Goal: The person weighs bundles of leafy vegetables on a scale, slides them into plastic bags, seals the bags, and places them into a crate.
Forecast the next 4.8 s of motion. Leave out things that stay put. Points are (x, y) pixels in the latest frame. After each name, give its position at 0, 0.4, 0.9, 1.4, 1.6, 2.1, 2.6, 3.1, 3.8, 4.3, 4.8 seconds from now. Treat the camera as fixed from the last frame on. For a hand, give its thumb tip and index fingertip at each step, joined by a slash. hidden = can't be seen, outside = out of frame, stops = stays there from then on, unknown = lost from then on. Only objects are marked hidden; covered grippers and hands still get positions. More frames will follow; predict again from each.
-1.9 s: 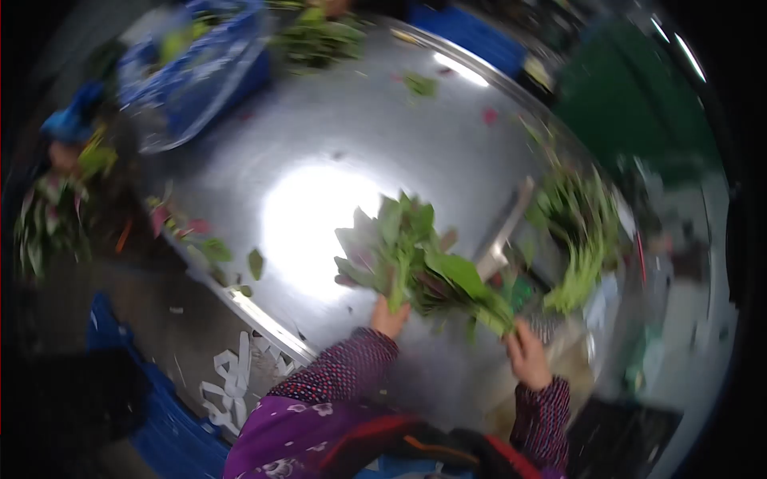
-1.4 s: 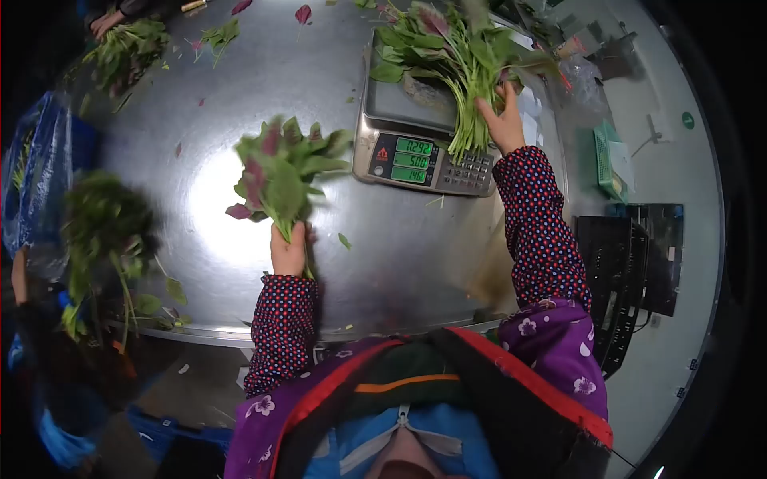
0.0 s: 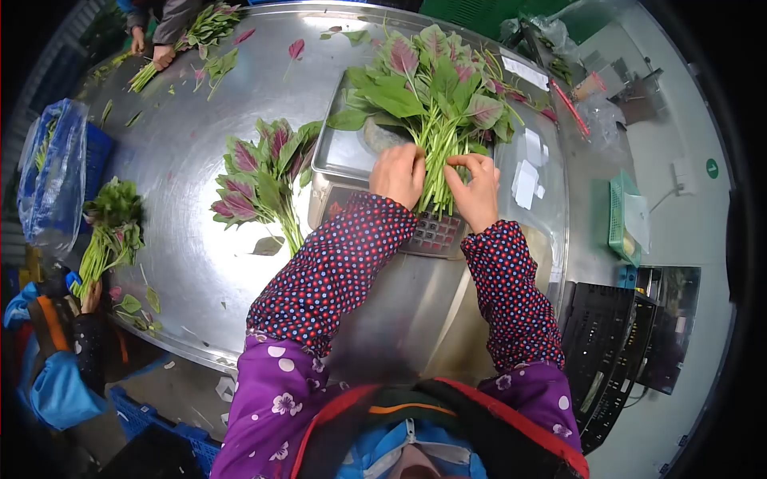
bunch of green and purple leafy vegetables: (434, 108) (435, 112) (435, 112) (432, 99) (502, 112) (522, 291) (505, 285) (507, 299) (479, 345) (474, 339) (547, 373)
yellowish translucent plastic sheet: (485, 305) (485, 305) (485, 305) (485, 305) (485, 305) (485, 305) (485, 305) (478, 337) (454, 335) (460, 328) (558, 361)
left hand: (430, 164)/(417, 154) (420, 145)/(415, 137) (270, 288)/(237, 275) (239, 255)/(244, 250) (272, 279)/(240, 265) (491, 326)/(491, 300) (491, 312)/(475, 295) (435, 299)/(443, 280) (373, 396)/(386, 383) (467, 341)/(458, 331) (512, 286)/(529, 274)
right hand: (451, 173)/(453, 162) (482, 188)/(480, 177) (484, 180)/(519, 167) (437, 144)/(463, 120) (509, 162)/(512, 161) (498, 328)/(504, 317) (513, 325)/(516, 314) (519, 356)/(512, 359) (507, 285)/(508, 280) (495, 369)/(503, 331) (552, 394)/(576, 367)

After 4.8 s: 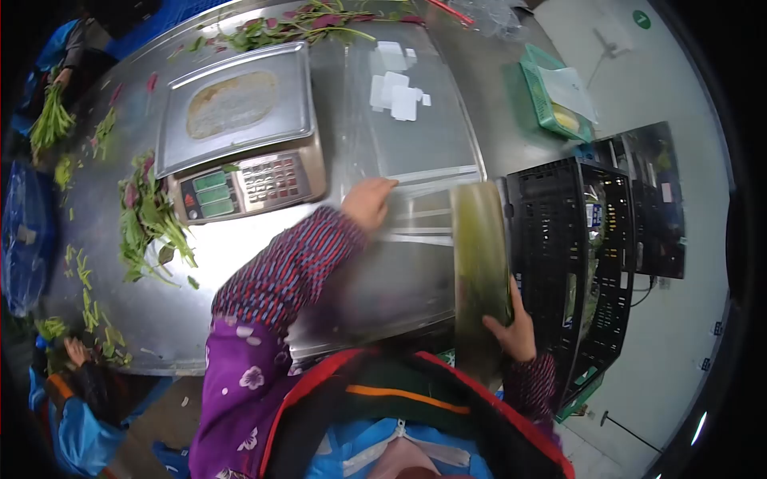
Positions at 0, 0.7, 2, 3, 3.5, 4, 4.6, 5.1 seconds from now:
bunch of green and purple leafy vegetables: (482, 293) (433, 321) (411, 286) (375, 273) (390, 285) (495, 255) (407, 370) (384, 374)
yellowish translucent plastic sheet: (482, 275) (438, 317) (416, 280) (374, 253) (376, 278) (517, 251) (394, 388) (362, 389)
clear plastic bag with label: (401, 132) (401, 149) (404, 164) (379, 206) (378, 258) (433, 323) (381, 415) (342, 421)
left hand: (383, 202)/(396, 181) (393, 207)/(399, 201) (372, 223)/(348, 206) (329, 256)/(328, 249) (335, 307)/(336, 300) (249, 91)/(239, 149) (314, 419)/(249, 326) (338, 393)/(270, 303)
right hand: (489, 321)/(513, 276) (439, 375)/(469, 339) (473, 254)/(481, 245) (409, 274)/(416, 267) (423, 316)/(424, 317) (674, 299)/(657, 331) (618, 435)/(630, 404) outside

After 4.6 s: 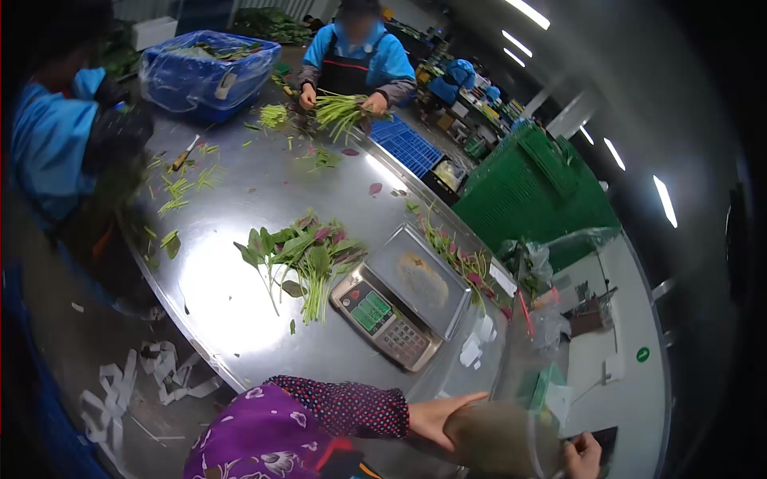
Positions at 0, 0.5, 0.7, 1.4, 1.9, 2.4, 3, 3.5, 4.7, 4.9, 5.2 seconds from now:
bunch of green and purple leafy vegetables: (497, 441) (498, 431) (501, 431) (447, 398) (437, 405) (431, 409) (436, 408) (398, 426) outside outside outside
yellowish translucent plastic sheet: (503, 437) (517, 432) (517, 434) (561, 405) (490, 386) stops
clear plastic bag with label: (503, 441) (504, 430) (504, 433) (434, 412) (428, 413) (421, 418) (428, 415) (397, 427) outside outside outside
left hand: (454, 448)/(489, 390) (458, 445)/(492, 389) (459, 447)/(492, 388) (400, 435)/(416, 442) (351, 434)/(347, 433) (350, 430)/(348, 432) (365, 423)/(373, 424) (350, 408)/(343, 402) (574, 447)/(578, 435) (496, 447)/(503, 438) (437, 437)/(444, 428)
right hand: (578, 442)/(578, 438) (550, 461)/(547, 460) (550, 457)/(549, 451) (521, 445)/(533, 440) (393, 456)/(393, 454) (353, 444)/(355, 443) (409, 476)/(412, 470) (392, 475)/(394, 478) outside outside outside

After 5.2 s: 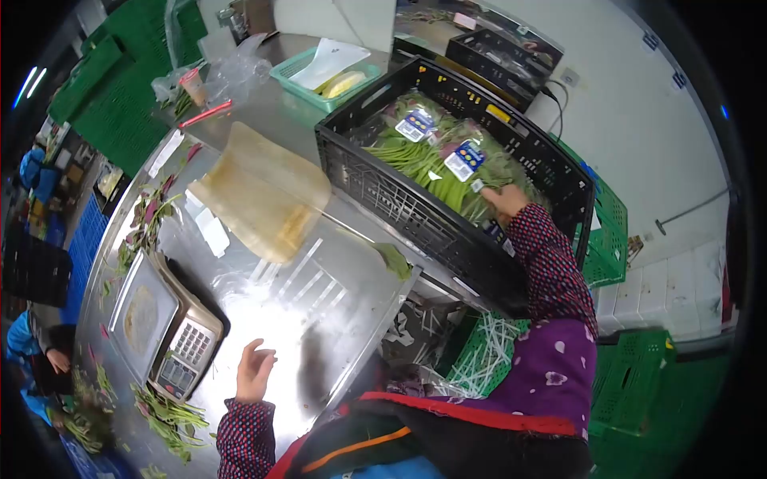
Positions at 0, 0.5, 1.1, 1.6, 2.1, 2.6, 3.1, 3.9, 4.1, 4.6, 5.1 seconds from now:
bunch of green and purple leafy vegetables: (170, 419) (170, 419) (157, 415) (158, 415) (158, 406) (167, 411) (160, 419) outside (155, 450) (153, 469) (177, 478)
left hand: (271, 360)/(263, 342) (259, 430)/(247, 428) (195, 448)/(189, 451) (189, 461)/(186, 457) (168, 468)/(169, 465) (193, 420)/(196, 414) (184, 428)/(188, 426) (143, 471)/(143, 468) (172, 451)/(174, 449) (165, 473)/(170, 471) (190, 472)/(189, 469)
right hand: (490, 194)/(500, 191) (353, 152)/(348, 138) (190, 427)/(172, 404) (193, 412)/(173, 396) (185, 419)/(170, 401) (190, 420)/(184, 412) (180, 419)/(177, 409) (165, 452)/(172, 452) (153, 433)/(164, 435) (132, 418)/(135, 417) (123, 406)/(118, 408)

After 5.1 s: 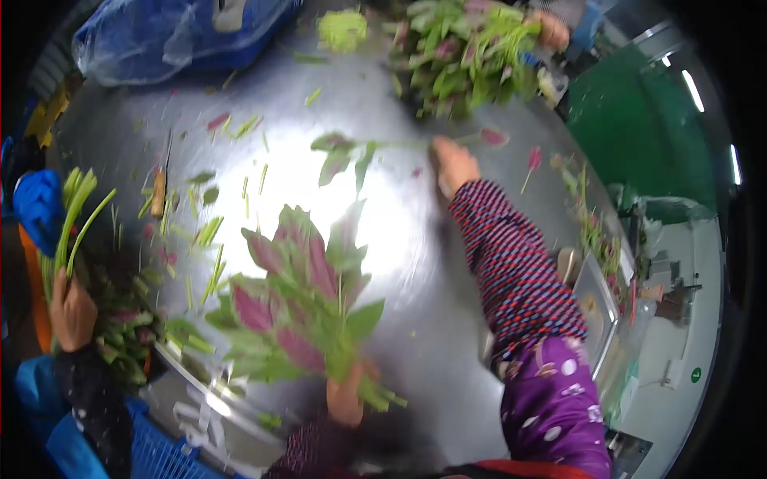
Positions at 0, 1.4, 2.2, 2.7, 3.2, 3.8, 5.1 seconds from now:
bunch of green and purple leafy vegetables: (306, 305) (311, 319) (318, 321) (333, 329) (431, 393) (439, 414) (448, 358)
bunch of green and purple leafy vegetables: (465, 54) (424, 215) (421, 221) (628, 271) (607, 334) (607, 334) (618, 346)
left hand: (358, 368)/(358, 356) (377, 355)/(382, 356) (385, 357)/(384, 353) (411, 372)/(401, 356) (458, 439)/(457, 435) (470, 441)/(468, 439) (596, 369)/(599, 351)
right hand: (445, 161)/(438, 143) (503, 242)/(493, 182) (494, 234)/(495, 216) (621, 346)/(633, 329) (568, 411)/(574, 403) (526, 455)/(524, 447) (608, 366)/(611, 357)

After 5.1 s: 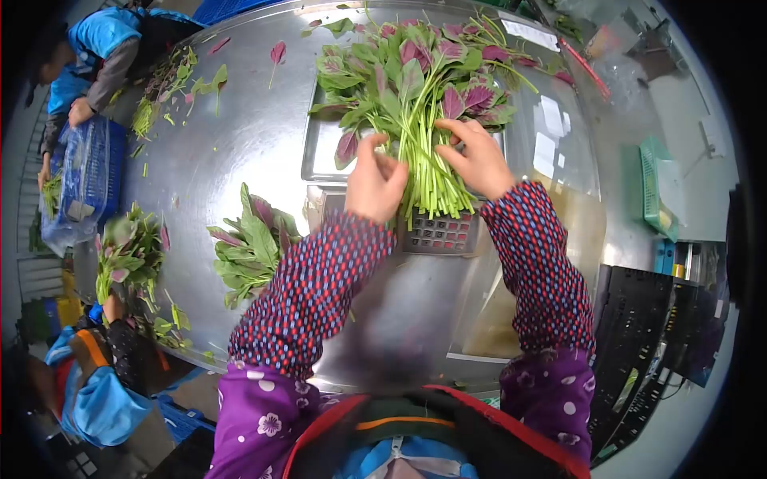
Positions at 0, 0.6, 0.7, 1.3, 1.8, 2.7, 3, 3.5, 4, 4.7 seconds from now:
bunch of green and purple leafy vegetables: (413, 110) (393, 113) (393, 113) (374, 124) (408, 108) (541, 278) (521, 332) (489, 353) (497, 341) (495, 413)
yellowish translucent plastic sheet: (527, 281) (527, 281) (527, 281) (527, 281) (527, 281) (533, 294) (504, 340) (470, 352) (489, 333) (496, 404)
clear plastic bag with label: hidden hidden hidden hidden hidden hidden hidden hidden (552, 304) (528, 317)
left hand: (402, 165)/(382, 141) (441, 207)/(450, 175) (417, 325)/(436, 314) (338, 362)/(343, 358) (313, 358)/(315, 353) (470, 311)/(474, 293) (474, 272)/(490, 262) (410, 410)/(422, 397) (482, 351)/(481, 350) (508, 348)/(515, 341)
right hand: (448, 146)/(445, 131) (551, 146)/(536, 135) (595, 163)/(578, 157) (392, 152)/(468, 113) (468, 151)/(477, 115) (565, 328)/(574, 323) (490, 382)/(479, 383) (560, 279)/(550, 265) (499, 370)/(510, 344) (488, 463)/(509, 444)

